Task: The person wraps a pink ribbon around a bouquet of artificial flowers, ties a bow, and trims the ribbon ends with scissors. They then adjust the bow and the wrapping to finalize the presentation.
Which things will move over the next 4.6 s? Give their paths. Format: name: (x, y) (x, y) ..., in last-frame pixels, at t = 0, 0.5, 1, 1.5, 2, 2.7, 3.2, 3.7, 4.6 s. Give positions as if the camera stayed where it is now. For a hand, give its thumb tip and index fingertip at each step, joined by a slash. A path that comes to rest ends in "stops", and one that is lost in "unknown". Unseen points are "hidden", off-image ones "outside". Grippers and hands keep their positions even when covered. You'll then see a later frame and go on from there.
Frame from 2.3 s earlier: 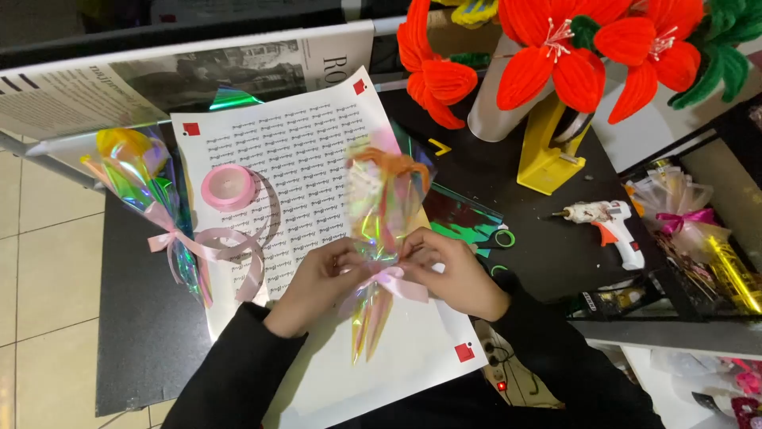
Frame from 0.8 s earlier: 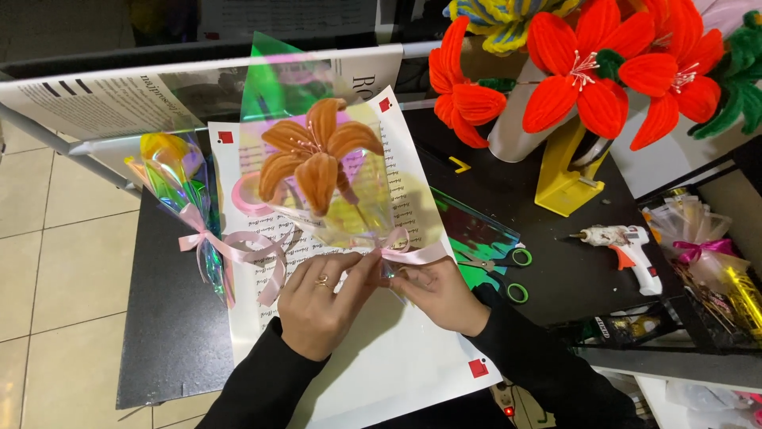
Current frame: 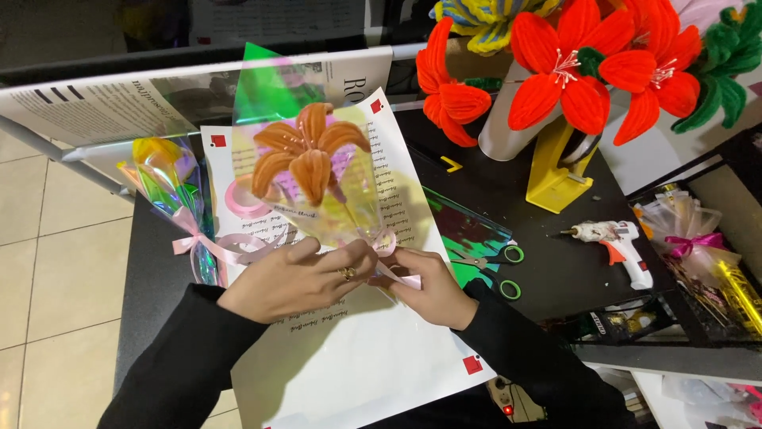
orange lily bouquet in iridescent wrap with pink bow: (333, 200) (350, 192) (347, 222) (336, 235) (348, 213) (334, 222) (346, 214) (341, 227) (361, 217)
left hand: (332, 256)/(348, 267) (358, 270)/(333, 241) (339, 283)/(336, 244) (347, 285)/(325, 273) (314, 291)/(300, 274) (355, 279)/(347, 276) (348, 293)/(359, 275) (380, 308)/(394, 298) (375, 290)/(372, 280)
right hand: (371, 283)/(367, 266) (381, 276)/(373, 252) (378, 303)/(383, 295) (376, 324)/(375, 306) (383, 309)/(383, 289) (373, 320)/(366, 303) (381, 312)/(376, 294) (409, 321)/(385, 323) (393, 302)/(376, 276)

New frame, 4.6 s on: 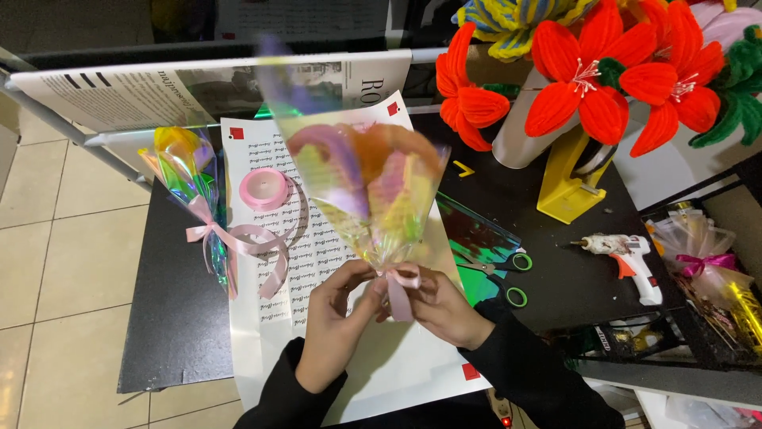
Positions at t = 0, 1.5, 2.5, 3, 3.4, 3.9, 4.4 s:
orange lily bouquet in iridescent wrap with pink bow: (371, 212) (319, 224) (295, 233) (355, 242) (369, 250) (375, 246) (364, 244)
left hand: (382, 285)/(380, 274) (367, 289)/(320, 311) (370, 285)/(364, 268) (379, 305)/(381, 294) (384, 309)/(388, 305) (383, 305)/(387, 303) (380, 299)/(386, 298)
right hand: (399, 298)/(383, 272) (401, 249)/(394, 221) (393, 309)/(389, 307) (403, 300)/(400, 283) (401, 330)/(411, 324) (405, 310)/(402, 308) (385, 288)/(386, 295)

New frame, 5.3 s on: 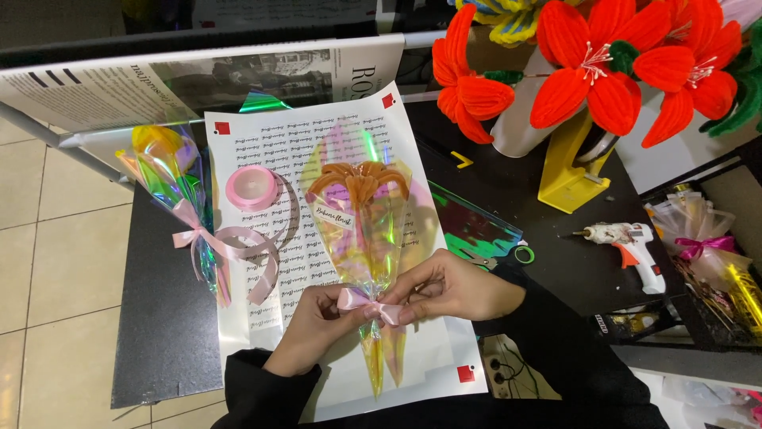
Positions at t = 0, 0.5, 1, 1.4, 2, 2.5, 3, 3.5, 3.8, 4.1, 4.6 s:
orange lily bouquet in iridescent wrap with pink bow: (366, 253) (349, 246) (354, 248) (361, 248) (362, 249) (356, 243) (379, 258) (378, 257) (376, 261) (382, 268) (382, 268)
left hand: (377, 310)/(381, 314) (371, 303)/(374, 302) (372, 306)/(370, 303) (379, 306)/(380, 305) (380, 305)/(384, 304) (372, 297)/(378, 298) (386, 315)/(392, 323) (386, 312)/(387, 320) (380, 312)/(381, 329) stops
right hand: (399, 322)/(379, 309) (412, 270)/(401, 264) (391, 318)/(392, 304) (398, 297)/(398, 295) (399, 289)/(401, 289) (407, 305)/(400, 271) (405, 317)/(409, 293) (393, 304)/(417, 285) (417, 309)/(413, 284) (403, 323)/(404, 313) (392, 307)/(411, 294)

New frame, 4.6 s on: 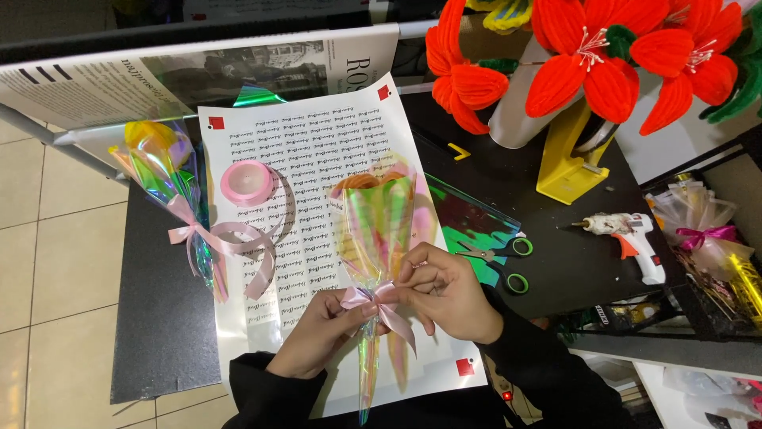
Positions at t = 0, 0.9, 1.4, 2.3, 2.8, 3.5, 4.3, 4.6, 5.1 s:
orange lily bouquet in iridescent wrap with pink bow: (376, 262) (381, 265) (352, 249) (339, 243) (333, 244) (333, 245) (333, 242) (338, 239) (338, 237)
left hand: (378, 309)/(377, 323) (377, 311)/(384, 323) (374, 301)/(378, 308) (339, 306)/(326, 285) (337, 290)/(333, 284) (334, 299)/(324, 286) (354, 320)/(339, 308) (364, 321)/(354, 309) (379, 317)/(367, 303)
right hand: (387, 300)/(406, 288) (391, 304)/(392, 287) (429, 251)/(423, 235) (372, 340)/(392, 326) (363, 347)/(371, 330) (377, 337)/(378, 324) (390, 297)/(390, 296) (393, 300)/(388, 298) (387, 299)/(383, 292)

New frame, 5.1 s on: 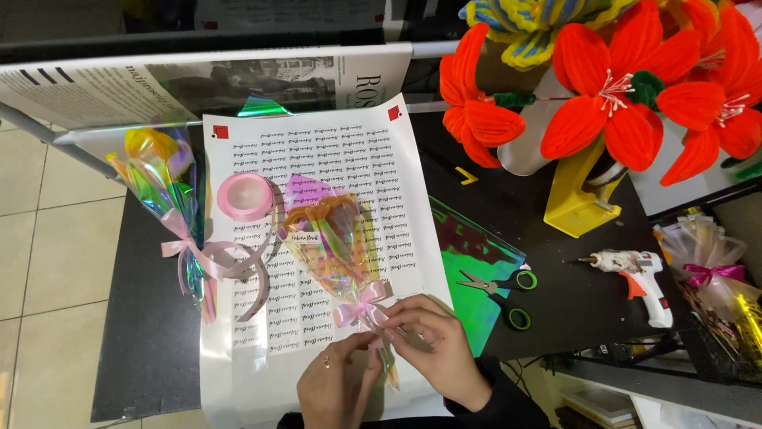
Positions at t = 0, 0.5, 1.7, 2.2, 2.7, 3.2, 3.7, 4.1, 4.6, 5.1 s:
orange lily bouquet in iridescent wrap with pink bow: (339, 265) (344, 269) (347, 259) (344, 255) (342, 254) (344, 249) (344, 249) (342, 253) (341, 257) (340, 259)
left hand: (377, 350)/(365, 336) (384, 356)/(364, 329) (385, 307)/(406, 296) (393, 313)/(388, 322) (390, 307)/(375, 321) (381, 323)/(391, 323) (388, 312)/(384, 319) (387, 315)/(383, 321) (384, 321)/(392, 326) (380, 322)/(383, 331)
right hand: (386, 334)/(382, 327) (391, 342)/(391, 339) (405, 318)/(414, 306) (403, 328)/(404, 317) (401, 329)/(409, 326) (414, 329)/(408, 325) (394, 335)/(397, 330) (396, 328)/(396, 325) (393, 327)/(395, 330) (388, 330)/(393, 334)

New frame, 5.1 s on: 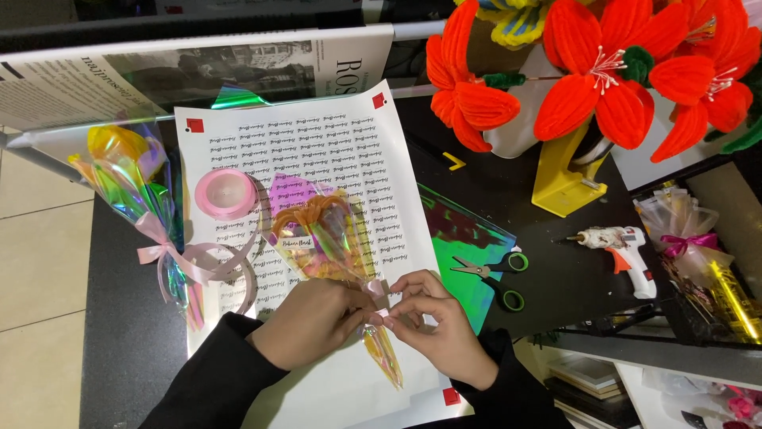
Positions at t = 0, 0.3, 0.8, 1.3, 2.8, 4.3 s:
left hand: (376, 314)/(380, 323) (379, 312)/(377, 321) (374, 309)/(378, 317) (383, 313)/(390, 297) (398, 313)/(401, 295) (381, 290)/(392, 298)
right hand: (386, 322)/(390, 325) (392, 318)/(393, 315) (389, 313)/(391, 286) (396, 303)/(434, 292) (411, 294)/(443, 286) (396, 286)/(397, 296)

